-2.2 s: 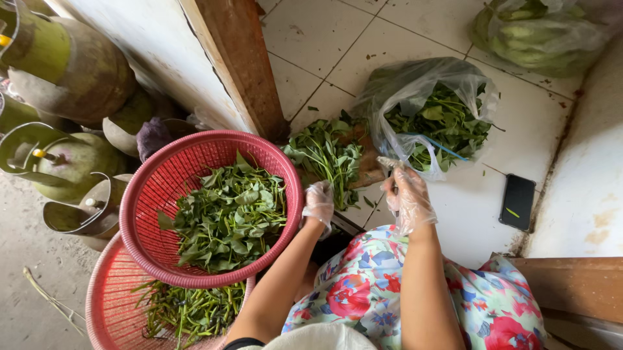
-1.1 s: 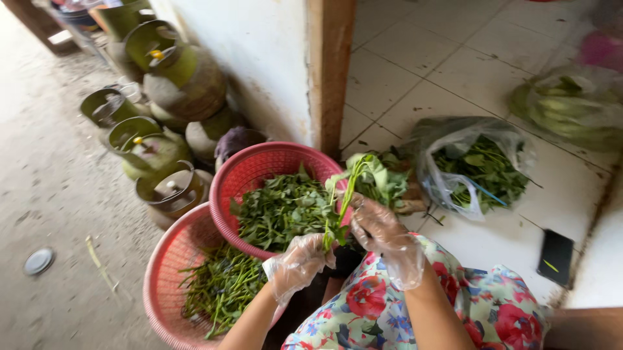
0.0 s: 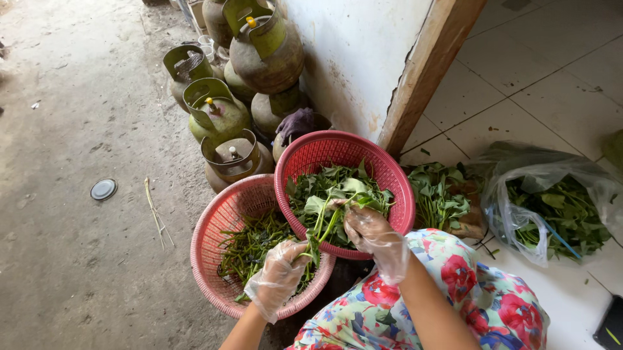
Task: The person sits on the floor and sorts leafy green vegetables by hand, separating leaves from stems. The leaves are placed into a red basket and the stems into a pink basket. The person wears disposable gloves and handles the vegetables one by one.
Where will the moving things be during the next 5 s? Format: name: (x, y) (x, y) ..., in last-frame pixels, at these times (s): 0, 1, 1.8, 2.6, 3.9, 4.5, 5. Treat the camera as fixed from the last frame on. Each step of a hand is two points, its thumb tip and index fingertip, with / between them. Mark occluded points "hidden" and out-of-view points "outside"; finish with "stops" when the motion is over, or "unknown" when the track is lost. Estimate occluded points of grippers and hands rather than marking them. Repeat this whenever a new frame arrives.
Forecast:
small paring knife: (343, 204) (353, 198) (343, 201) (337, 209) (340, 204) (361, 187) (349, 190)
water spinach sprigs with broad leaves: (327, 219) (328, 218) (316, 218) (330, 221) (325, 203) (317, 199) (329, 211)
left hand: (310, 256)/(313, 246) (308, 246)/(314, 237) (309, 235)/(315, 230) (317, 234)/(325, 230) (318, 219)/(332, 222) (305, 219)/(304, 201) (315, 227)/(314, 205)
right hand: (348, 212)/(346, 209) (358, 203)/(353, 202) (347, 208)/(342, 208) (343, 217)/(333, 210) (341, 214)/(335, 196) (365, 204)/(355, 184) (351, 201)/(346, 199)

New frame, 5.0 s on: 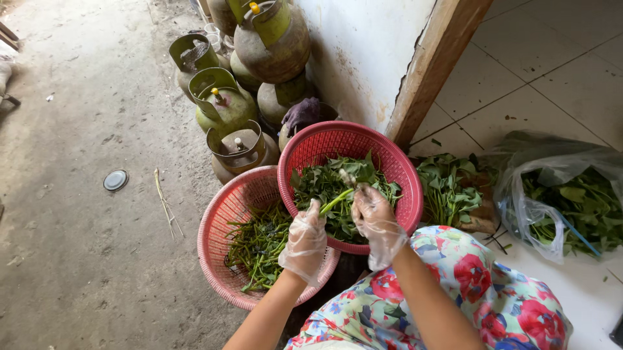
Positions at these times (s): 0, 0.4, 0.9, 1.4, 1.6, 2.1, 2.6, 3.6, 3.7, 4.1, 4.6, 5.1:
small paring knife: (351, 182) (348, 192) (339, 199) (339, 201) (339, 201) (339, 199) (343, 200) (347, 201) (348, 202) (354, 197) stops
water spinach sprigs with broad leaves: (331, 204) (337, 197) (331, 199) (332, 205) (332, 206) (333, 205) (339, 207) (342, 212) (341, 212) (337, 210) (348, 211) (350, 208)
left hand: (317, 221)/(316, 199) (334, 223)/(334, 202) (331, 224)/(327, 199) (332, 231)/(326, 203) (333, 233)/(328, 205) (331, 221)/(330, 199) (339, 225)/(335, 201) (338, 216)/(339, 200) (339, 217)/(340, 201) (336, 210)/(338, 195) (346, 214)/(350, 200) (345, 209)/(345, 198)
right hand: (354, 194)/(349, 191) (348, 205)/(343, 186) (341, 219)/(335, 198) (341, 221)/(337, 201) (341, 220)/(337, 202) (342, 218)/(338, 200) (347, 218)/(342, 205) (347, 223)/(343, 205) (348, 219)/(344, 204) (354, 210)/(345, 203) (353, 210)/(348, 197) (355, 213)/(351, 196)

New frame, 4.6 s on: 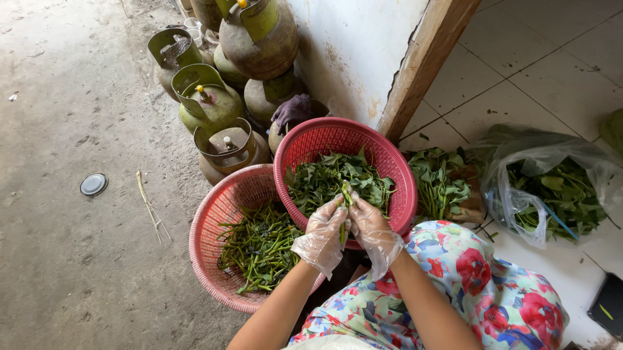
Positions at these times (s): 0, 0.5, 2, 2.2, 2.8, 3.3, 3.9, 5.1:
small paring knife: (350, 192) (352, 193) (359, 185) (353, 182) (354, 191) (355, 187) (364, 183) (354, 190)
water spinach sprigs with broad leaves: (346, 207) (348, 205) (354, 202) (345, 188) (345, 192) (347, 188) (342, 193) (349, 196)
left hand: (345, 211)/(348, 196) (344, 205)/(343, 195) (353, 220)/(356, 200) (346, 197)/(345, 182) (342, 194)/(339, 189) (349, 203)/(345, 190) (348, 207)/(351, 195) (346, 210)/(344, 191)
right hand: (350, 206)/(344, 194) (353, 209)/(348, 193) (359, 197)/(354, 185) (358, 201)/(353, 185) (357, 205)/(352, 191) (356, 204)/(351, 187) (364, 197)/(360, 185) (356, 209)/(350, 195)

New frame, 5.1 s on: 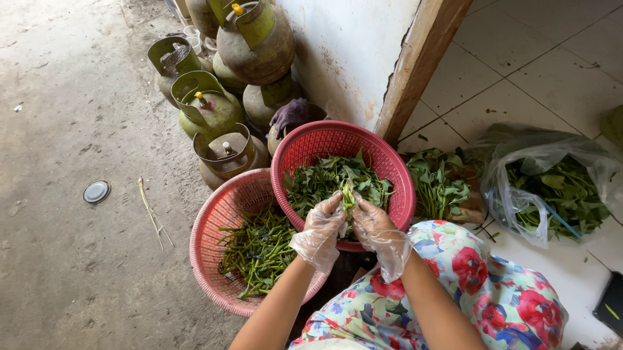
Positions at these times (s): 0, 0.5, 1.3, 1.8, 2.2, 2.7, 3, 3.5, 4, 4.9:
small paring knife: (353, 192) (359, 197) (424, 189) (475, 190) (501, 197) (494, 194) (499, 195) (476, 195) (372, 198) (334, 204)
slender water spinach sprigs: hidden hidden hidden hidden (437, 208) (451, 186) (452, 137) (434, 135) (360, 181) (320, 183)
left hand: (344, 213)/(343, 194) (343, 210)/(343, 197) (338, 172)/(342, 184) (451, 234)/(439, 237) (433, 224)/(424, 235) (440, 212)/(439, 211) (453, 167)/(456, 171) (431, 171)/(436, 170) (363, 229)/(364, 217) (330, 224)/(329, 222)
right hand: (355, 211)/(349, 198) (360, 205)/(352, 197) (426, 197)/(418, 195) (479, 206)/(470, 195) (508, 215)/(500, 203) (501, 211)/(493, 200) (507, 212)/(497, 200) (480, 213)/(471, 211) (379, 213)/(367, 198) (342, 213)/(332, 202)

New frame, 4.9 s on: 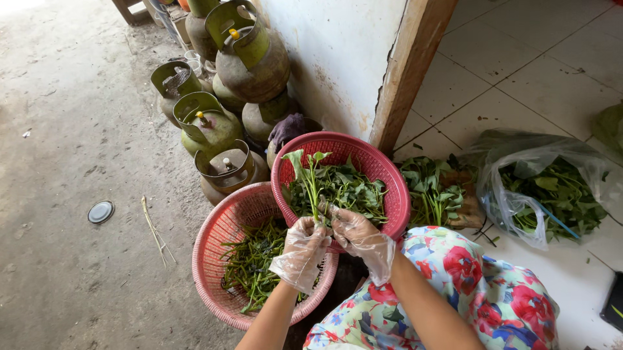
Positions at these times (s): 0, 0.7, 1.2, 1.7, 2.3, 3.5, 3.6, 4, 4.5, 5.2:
small paring knife: (327, 209) (345, 202) (359, 196) (356, 201) (342, 200) (352, 190) (346, 184) (339, 200) (361, 187) (353, 199)
slender water spinach sprigs: (312, 190) (334, 204) (330, 211) (318, 191) (327, 200) (329, 200) (332, 204) (330, 211) (325, 199) (336, 203)
left hand: (323, 228)/(322, 226) (316, 239)/(316, 240) (314, 242)/(315, 243) (309, 223)/(309, 219) (321, 227)/(319, 229) (321, 228)/(320, 232) (320, 230)/(320, 233) (319, 225)/(319, 232) (320, 219)/(321, 219) (342, 234)/(331, 198)
right hand: (334, 217)/(325, 207) (344, 206)/(339, 206) (354, 202)/(352, 192) (362, 218)/(350, 199) (340, 210)/(336, 202) (348, 206)/(346, 191) (345, 204)/(347, 189) (340, 210)/(335, 204) (363, 192)/(357, 202) (356, 218)/(350, 202)

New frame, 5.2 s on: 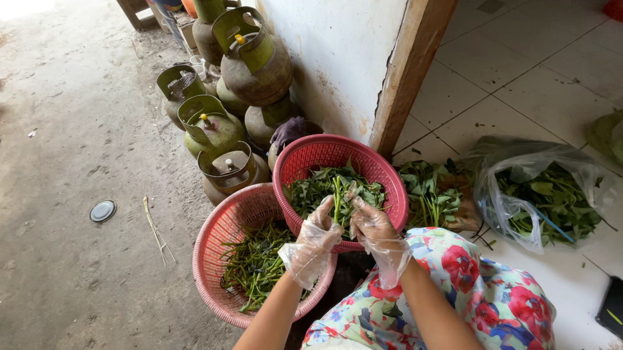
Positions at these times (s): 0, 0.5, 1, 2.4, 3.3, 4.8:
slender water spinach sprigs: (337, 202) (341, 213) (349, 223) (349, 217) (342, 214) (348, 212)
left hand: (342, 232)/(332, 197) (342, 242)/(341, 200) (344, 250)/(347, 211) (347, 236)/(347, 209) (336, 218)/(339, 203) (348, 218)/(349, 199)
right hand: (356, 217)/(350, 202) (348, 224)/(345, 205) (354, 204)/(349, 198) (358, 203)/(355, 193) (349, 223)/(345, 203) (353, 214)/(348, 200)

